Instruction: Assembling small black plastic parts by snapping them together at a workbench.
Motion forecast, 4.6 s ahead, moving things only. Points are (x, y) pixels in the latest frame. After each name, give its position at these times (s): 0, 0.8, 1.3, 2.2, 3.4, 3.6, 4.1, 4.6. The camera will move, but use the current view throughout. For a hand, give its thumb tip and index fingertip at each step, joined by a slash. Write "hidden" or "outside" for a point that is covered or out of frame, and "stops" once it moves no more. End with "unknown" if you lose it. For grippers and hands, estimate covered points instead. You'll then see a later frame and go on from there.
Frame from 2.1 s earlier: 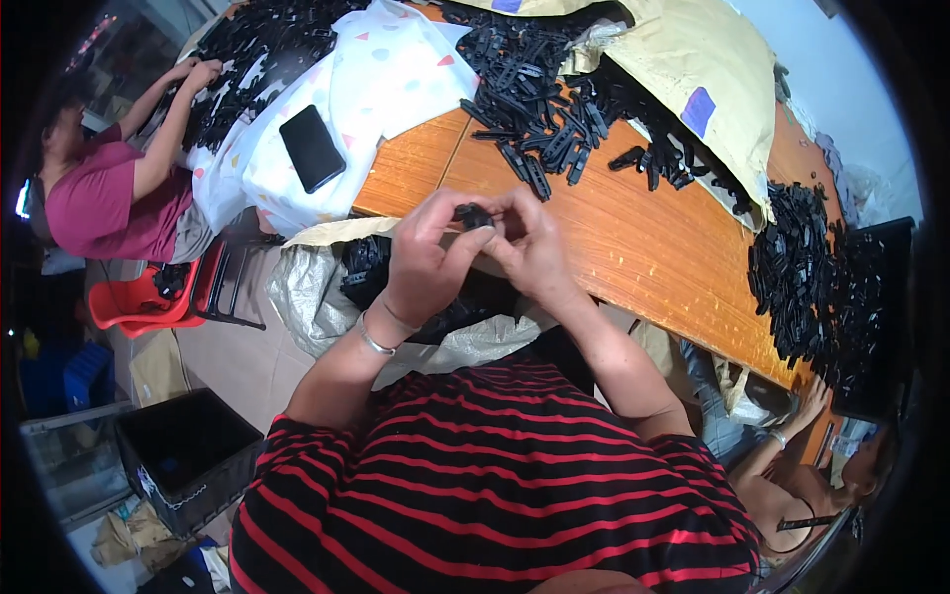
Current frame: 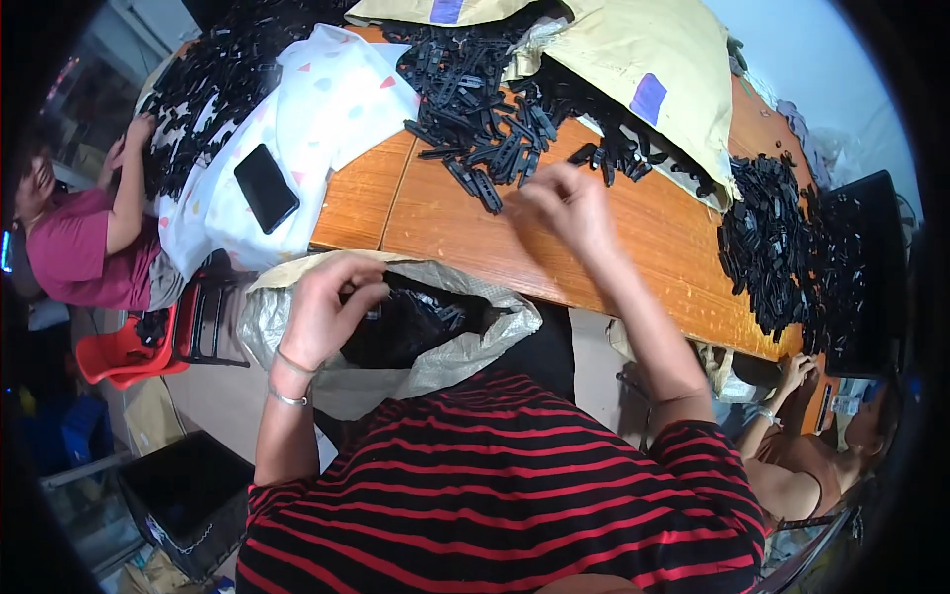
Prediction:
long black plastic part: hidden (463, 185) (465, 174) (465, 186) (452, 204) (445, 213) (444, 207) (438, 215)
short black plastic part: (582, 153) (566, 153) (518, 185) (485, 191) (463, 216) (455, 222) stops
left hand: (377, 276)/(377, 273) (450, 170)/(457, 168) (467, 198)/(457, 176) (476, 204)/(472, 171) (468, 228)/(463, 191) (461, 231)/(455, 199) (454, 226)/(450, 186) (443, 229)/(444, 202)
right hand: (524, 194)/(530, 191) (569, 162)/(567, 152) (525, 191)/(539, 180) (493, 207)/(497, 190) (462, 228)/(480, 202) (456, 238)/(477, 212) (457, 229)/(474, 199) (443, 246)/(464, 217)

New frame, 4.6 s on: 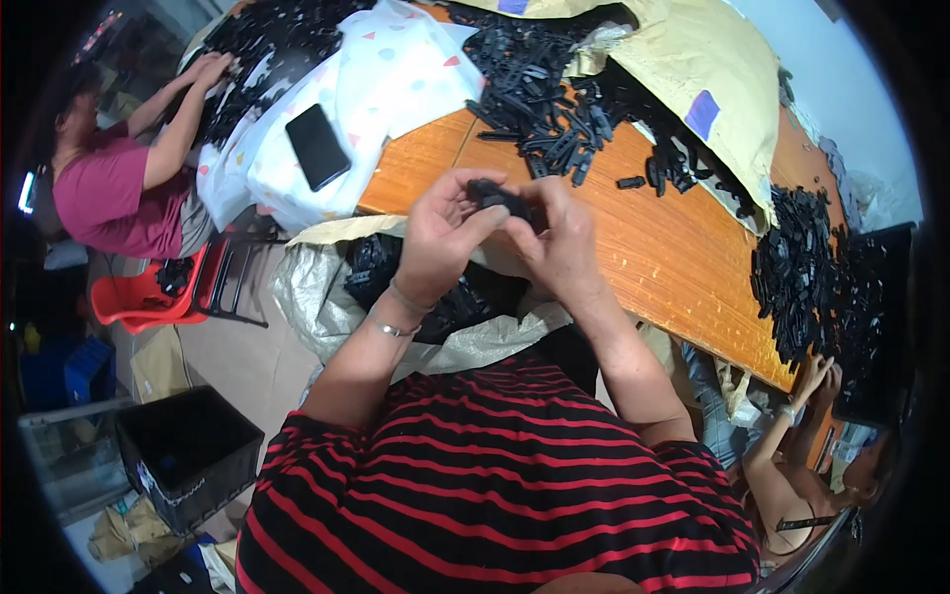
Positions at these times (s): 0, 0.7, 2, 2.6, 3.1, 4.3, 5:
long black plastic part: hidden (538, 184) (524, 171) (507, 191) hidden hidden hidden
short black plastic part: (631, 183) (628, 190) (539, 179) (529, 196) hidden hidden hidden
long black plastic part: hidden hidden hidden hidden hidden (536, 174) (517, 157)
short black plastic part: hidden hidden hidden hidden (653, 172) (588, 193) (550, 170)
left hand: (495, 208)/(497, 183) (526, 179)/(539, 168) (539, 191)/(540, 158) (525, 200)/(522, 183) (451, 200)/(454, 190) (528, 178)/(516, 171) (526, 174)/(527, 145)
right hand: (490, 225)/(514, 201) (631, 199)/(638, 188) (544, 194)/(550, 174) (509, 213)/(530, 187) (653, 178)/(652, 166) (598, 204)/(594, 188) (552, 181)/(557, 166)

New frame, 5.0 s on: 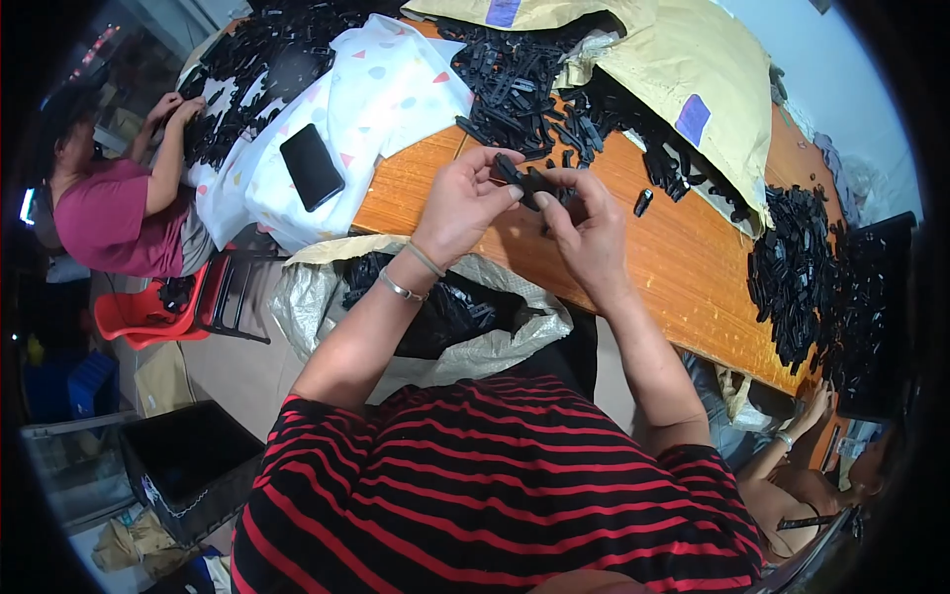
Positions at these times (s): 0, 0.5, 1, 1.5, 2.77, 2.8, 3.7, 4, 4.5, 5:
long black plastic part: (509, 172) (503, 174) (498, 190) hidden hidden hidden hidden hidden hidden hidden
short black plastic part: (542, 184) (520, 183) (510, 196) hidden hidden hidden hidden hidden hidden hidden
long black plastic part: hidden hidden hidden (550, 211) (528, 198) (526, 197) (511, 190) (509, 199) hidden hidden
short black plastic part: (643, 202) (643, 202) (643, 202) (643, 202) (557, 200) (556, 199) (528, 200) (523, 205) hidden hidden
left hand: (518, 190)/(519, 160) (519, 196)/(519, 155) (513, 208)/(515, 179) (422, 259)/(427, 254) (534, 209)/(538, 188) (533, 209)/(537, 189) (529, 218)/(530, 181) (528, 216)/(529, 194) (423, 254)/(421, 259) (540, 187)/(549, 180)
right hand: (544, 196)/(548, 180) (525, 197)/(534, 182) (507, 212)/(519, 184) (551, 242)/(558, 234) (556, 208)/(558, 188) (556, 208)/(558, 189) (533, 212)/(538, 188) (519, 224)/(529, 194) (551, 239)/(561, 231) (656, 201)/(653, 181)

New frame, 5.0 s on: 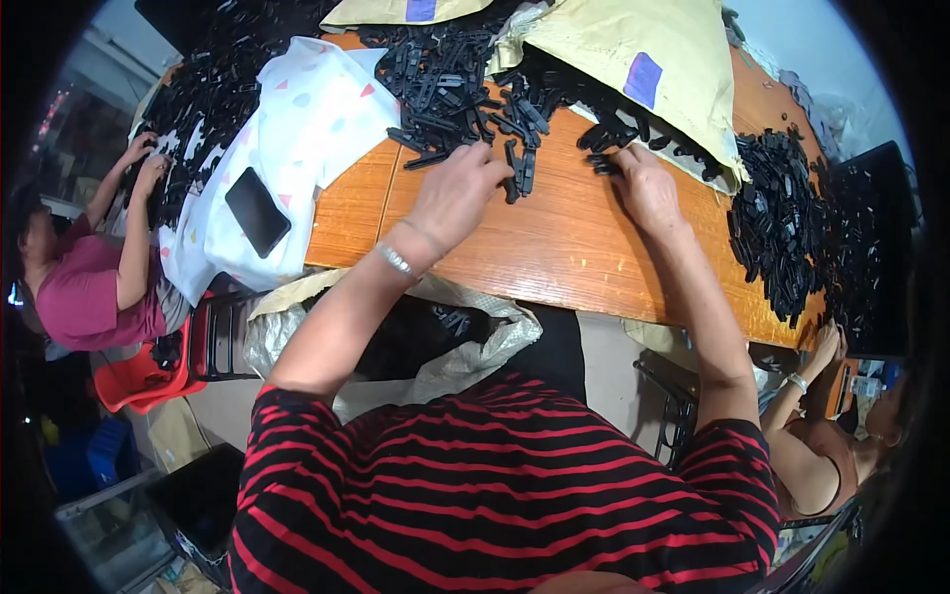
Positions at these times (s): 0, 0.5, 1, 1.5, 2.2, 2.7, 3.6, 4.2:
long black plastic part: (509, 187) (500, 179) (487, 202) (475, 196) (476, 198) (473, 201) (429, 255) hidden
short black plastic part: (607, 168) (588, 201) (516, 203) (505, 194) (504, 197) (494, 197) (441, 256) hidden
left hand: (489, 185)/(497, 176) (485, 187)/(491, 171) (497, 209)/(504, 190) (487, 206)/(489, 181) (487, 208)/(488, 187) (488, 209)/(487, 185) (446, 269)/(446, 253) (511, 180)/(517, 172)
right hand: (620, 173)/(614, 152) (593, 203)/(592, 189) (518, 213)/(511, 190) (511, 199)/(506, 176) (510, 207)/(504, 184) (504, 209)/(501, 186) (458, 287)/(462, 262) (577, 188)/(570, 175)

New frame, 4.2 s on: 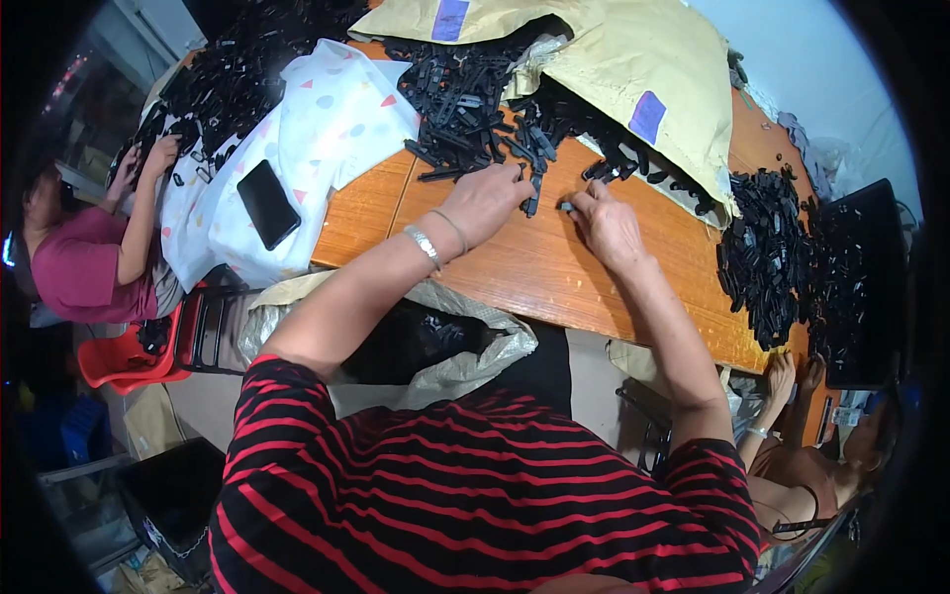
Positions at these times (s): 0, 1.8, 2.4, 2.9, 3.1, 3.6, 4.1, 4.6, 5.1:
long black plastic part: (531, 198) (497, 191) (482, 204) hidden hidden hidden hidden hidden hidden
short black plastic part: (568, 206) (521, 203) (501, 213) hidden hidden hidden hidden hidden hidden
long black plastic part: hidden hidden hidden (536, 196) (535, 195) (526, 198) (515, 206) (535, 201) (525, 197)
short black plastic part: hidden hidden hidden hidden (604, 178) (587, 198) (540, 200) (557, 200) (553, 209)
left hand: (516, 201)/(522, 194) (520, 207)/(512, 154) (501, 212)/(497, 160) (435, 271)/(435, 263) (529, 214)/(530, 196) (519, 204)/(518, 193) (535, 213)/(534, 196) (524, 211)/(525, 195) (530, 213)/(535, 185)
right hand: (577, 214)/(571, 200) (519, 217)/(526, 195) (493, 224)/(507, 205) (600, 194)/(598, 186) (611, 177)/(606, 164) (591, 209)/(595, 191) (542, 210)/(545, 191) (559, 208)/(567, 198) (548, 210)/(548, 206)

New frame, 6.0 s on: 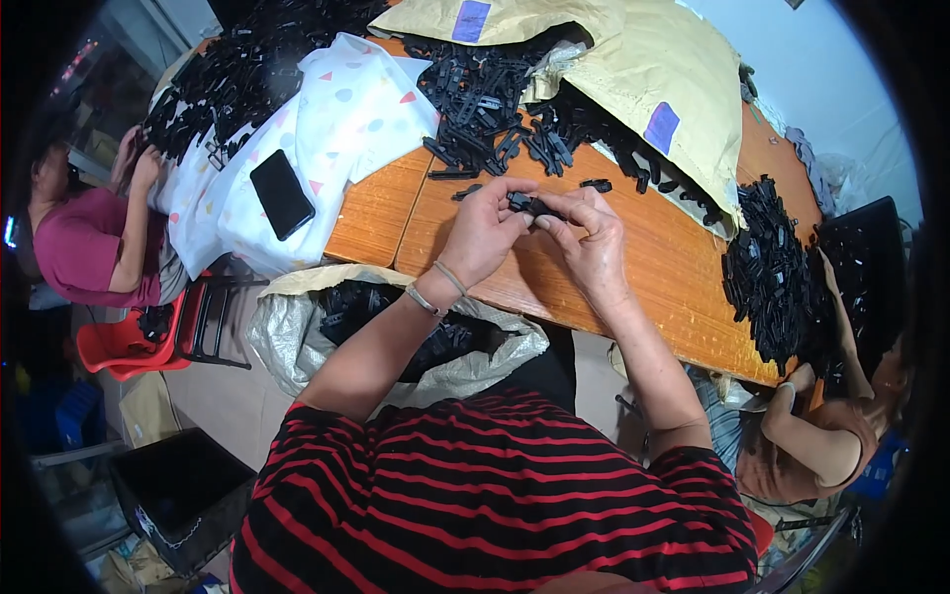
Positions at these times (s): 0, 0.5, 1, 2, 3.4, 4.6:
long black plastic part: (521, 200) (515, 209) (463, 225) hidden hidden hidden
short black plastic part: (540, 209) (534, 217) (476, 234) hidden hidden hidden
long black plastic part: (466, 193) (466, 193) (466, 193) (499, 207) (490, 212) hidden
short black plastic part: (595, 186) (595, 186) (595, 186) (588, 195) (510, 218) hidden
long black plastic part: (453, 174) (453, 174) (453, 174) (453, 174) (453, 174) (470, 185)
left hand: (531, 213)/(534, 183) (529, 221)/(533, 199) (480, 239)/(488, 220) (486, 213)/(483, 201) (507, 228)/(505, 194) (466, 173)/(454, 171)
right hand: (545, 221)/(543, 196) (527, 233)/(541, 211) (480, 257)/(496, 238) (590, 201)/(600, 190) (504, 231)/(520, 207) (590, 209)/(581, 192)

